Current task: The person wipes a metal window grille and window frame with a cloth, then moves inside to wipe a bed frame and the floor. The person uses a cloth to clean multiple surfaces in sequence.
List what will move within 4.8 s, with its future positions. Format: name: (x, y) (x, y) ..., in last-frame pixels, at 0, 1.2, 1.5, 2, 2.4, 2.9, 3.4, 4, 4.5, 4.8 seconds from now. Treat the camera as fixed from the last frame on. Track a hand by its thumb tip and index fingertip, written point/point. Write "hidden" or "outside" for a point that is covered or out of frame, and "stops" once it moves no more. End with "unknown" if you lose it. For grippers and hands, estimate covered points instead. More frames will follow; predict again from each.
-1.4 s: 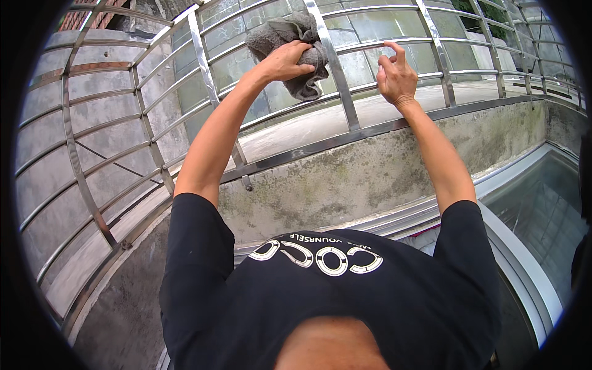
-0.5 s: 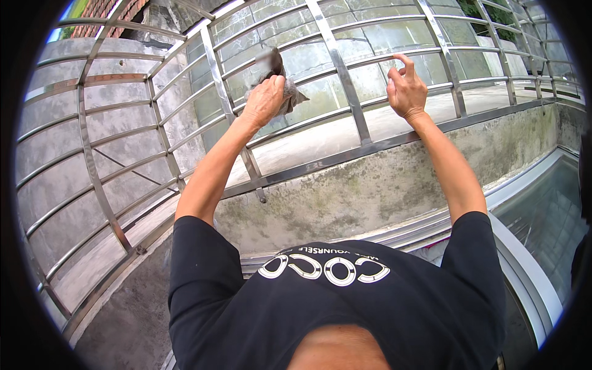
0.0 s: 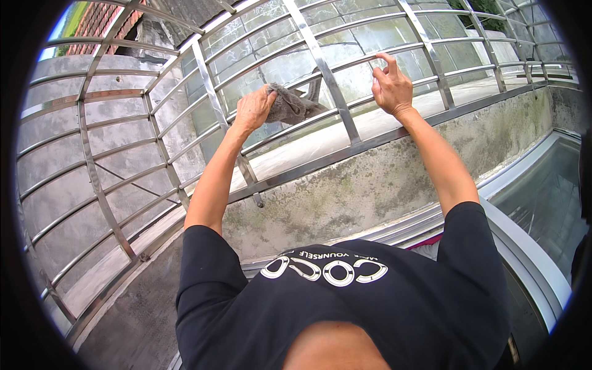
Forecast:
gray cleaning cloth: (289, 105) (326, 94) (315, 94) (266, 138) (327, 113) (268, 126) (337, 88) (337, 94) (333, 94) (341, 94)
left hand: (274, 93)/(269, 93) (329, 122)/(330, 102) (328, 122)/(324, 110) (265, 148)/(259, 132) (315, 120)/(315, 114) (259, 135)/(251, 118) (344, 88)/(321, 89) (349, 99)/(325, 90) (329, 81)/(341, 77) (343, 77)/(347, 77)

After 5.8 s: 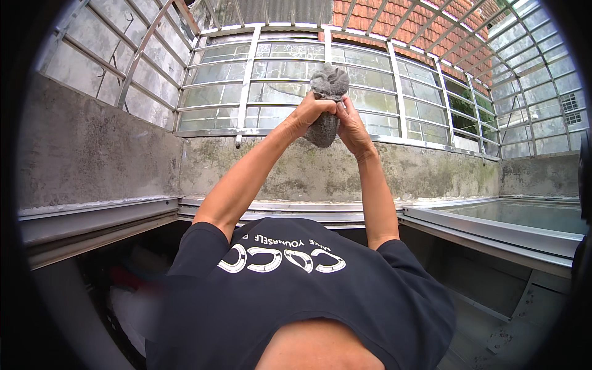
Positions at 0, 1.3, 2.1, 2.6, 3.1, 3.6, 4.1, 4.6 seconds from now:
gray cleaning cloth: (326, 104) (334, 119) (335, 59) (337, 59) (348, 66) (327, 46) (333, 41) (313, 35)
left hand: (334, 109)/(338, 104) (215, 170)/(217, 168) (253, 121)/(245, 127) (253, 119)/(246, 124) (254, 118)/(246, 124) (249, 126)/(242, 131) (253, 120)/(246, 125) (253, 121)/(247, 127)
right hand: (339, 103)/(332, 95) (330, 117)/(340, 118) (326, 58)/(341, 59) (329, 59)/(341, 58) (347, 56)/(345, 56) (320, 41)/(339, 43) (332, 43)/(341, 41) (312, 34)/(321, 26)

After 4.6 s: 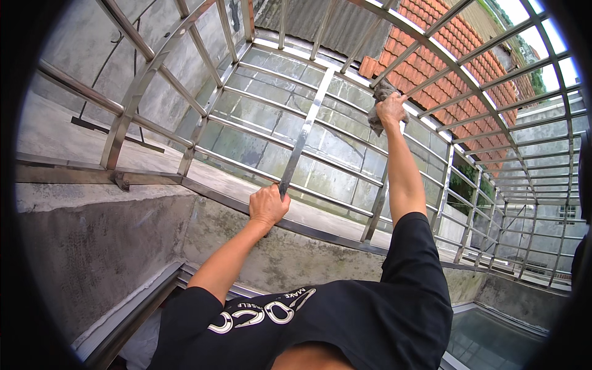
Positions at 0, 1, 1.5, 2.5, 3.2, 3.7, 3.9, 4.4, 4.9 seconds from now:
gray cleaning cloth: (383, 104) (340, 91) (380, 112) (304, 72) (258, 70) (432, 150) (444, 151) (404, 119) (457, 166)
right hand: (383, 103)/(396, 98) (347, 86)/(349, 87) (389, 102)/(389, 105) (318, 60)/(318, 63) (258, 61)/(257, 63) (446, 146)/(441, 140) (457, 146)/(454, 145) (414, 115)/(412, 114) (462, 158)/(464, 160)

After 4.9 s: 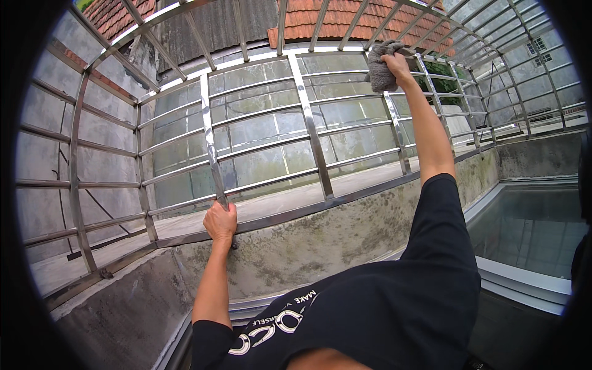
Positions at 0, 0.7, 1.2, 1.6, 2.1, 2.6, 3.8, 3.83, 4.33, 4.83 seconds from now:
gray cleaning cloth: (382, 67) (334, 76) (292, 59) (291, 90) (310, 148) (368, 233) (314, 176) (314, 172) (323, 110) (288, 102)
left hand: (229, 204)/(222, 209) (226, 207)/(220, 213) (227, 205)/(221, 211) (226, 205)/(220, 212) (230, 197)/(222, 201) (232, 194)/(225, 196) (230, 194)/(220, 201) (230, 195)/(220, 202) (231, 199)/(223, 206) (233, 198)/(225, 208)
right hand: (380, 55)/(385, 57) (337, 75)/(339, 67) (290, 57)/(293, 46) (295, 103)/(293, 94) (317, 167)/(317, 160) (366, 233)/(365, 222) (318, 179)/(321, 166) (316, 173)/(320, 161) (319, 88)/(329, 85) (280, 95)/(284, 87)

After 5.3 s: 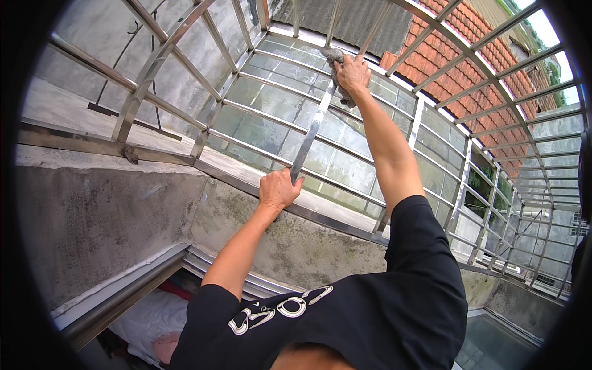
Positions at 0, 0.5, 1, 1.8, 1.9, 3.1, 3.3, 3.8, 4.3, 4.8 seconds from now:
gray cleaning cloth: (340, 72) (325, 118) (296, 196) (315, 283) (318, 289) (352, 302) (364, 299) (404, 203) (364, 196) (355, 193)
left hand: (302, 179)/(287, 179) (299, 177)/(284, 174) (280, 217)/(268, 206) (304, 277)/(285, 271) (296, 278)/(279, 275) (356, 311)/(372, 295) (336, 290)/(344, 272) (274, 172)/(264, 167) (299, 183)/(284, 182) (278, 167)/(268, 169)
right hand: (337, 62)/(346, 56) (305, 122)/(306, 119) (282, 215)/(286, 206) (340, 284)/(349, 276) (343, 295)/(349, 283) (331, 293)/(350, 270) (344, 284)/(356, 269) (390, 205)/(398, 190) (349, 193)/(346, 178) (358, 192)/(353, 180)

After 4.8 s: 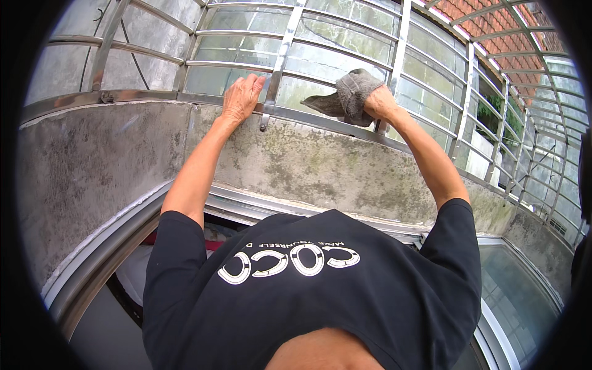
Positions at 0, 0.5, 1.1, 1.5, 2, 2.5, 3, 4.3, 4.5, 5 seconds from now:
gray cleaning cloth: (352, 97) (293, 99) (350, 136) (303, 118) (397, 117) (415, 144) (403, 119) (368, 77) (320, 62) (367, 82)
left hand: (263, 79)/(255, 86) (253, 80)/(241, 91) (253, 81)/(240, 90) (245, 80)/(235, 89) (244, 79)/(234, 87) (245, 77)/(236, 84) (248, 76)/(239, 83) (251, 85)/(243, 92) stops
right hand: (355, 95)/(348, 83) (289, 120)/(301, 106) (348, 129)/(345, 124) (304, 119)/(312, 114) (420, 127)/(432, 132) (409, 137)/(415, 138) (437, 113)/(428, 101) (351, 66)/(360, 50) (305, 44)/(320, 38) (344, 63)/(359, 52)

